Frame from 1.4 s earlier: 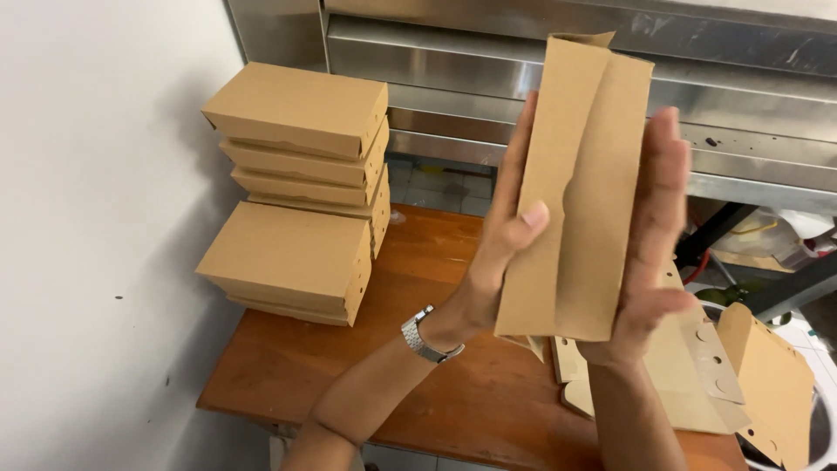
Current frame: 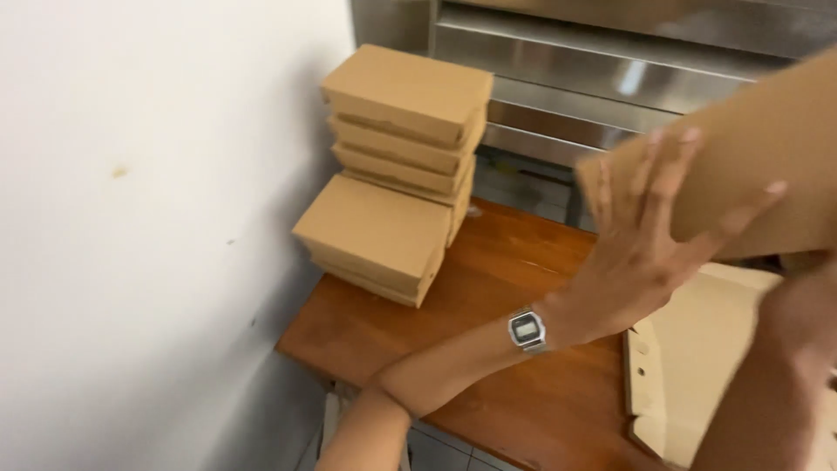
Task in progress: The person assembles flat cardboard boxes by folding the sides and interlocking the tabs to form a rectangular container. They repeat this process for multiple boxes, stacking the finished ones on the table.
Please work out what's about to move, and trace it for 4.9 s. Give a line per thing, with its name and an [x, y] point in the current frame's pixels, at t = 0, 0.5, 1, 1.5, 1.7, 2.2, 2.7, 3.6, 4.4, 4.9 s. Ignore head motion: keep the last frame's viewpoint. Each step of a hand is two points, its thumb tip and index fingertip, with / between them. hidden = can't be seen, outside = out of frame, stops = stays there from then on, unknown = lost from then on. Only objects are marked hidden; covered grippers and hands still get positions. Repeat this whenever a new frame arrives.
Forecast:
assembled brown cardboard box: [732, 170] [545, 188] [353, 210] stops
flat cardboard box blank: [700, 347] [700, 347] [700, 347] [700, 347] [700, 347] [700, 347] [700, 347] [700, 347] [737, 351] [743, 349]
left hand: [653, 210]/[765, 197] [545, 255]/[568, 274] [349, 261]/[349, 238] [360, 255]/[369, 233] [350, 252]/[367, 237] [484, 379]/[492, 371] [573, 325]/[579, 306] [554, 326]/[558, 308] [555, 325]/[566, 309] [560, 328]/[569, 310]
right hand: [792, 214]/[809, 193] [638, 248]/[670, 151] [639, 218]/[657, 148] [674, 209]/[694, 149] [676, 209]/[691, 150] outside [651, 470]/[653, 397] [645, 455]/[651, 420] [703, 438]/[685, 422] [702, 426]/[687, 415]

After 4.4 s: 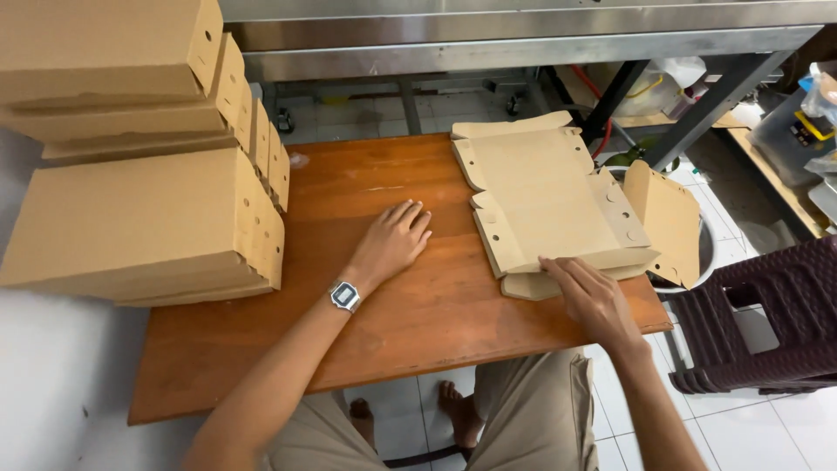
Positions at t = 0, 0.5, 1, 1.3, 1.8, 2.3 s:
flat cardboard box blank: [549, 199] [553, 195] [568, 153] [583, 211] [486, 193] [451, 216]
left hand: [428, 237]/[430, 218] [432, 237]/[433, 217] [435, 232]/[434, 235] [396, 192]/[439, 210] [334, 162]/[382, 176] [393, 190]/[385, 174]
right hand: [559, 272]/[544, 267] [556, 263]/[544, 260] [630, 163]/[617, 170] [778, 277]/[746, 241] [560, 158]/[562, 115] [541, 138]/[540, 126]

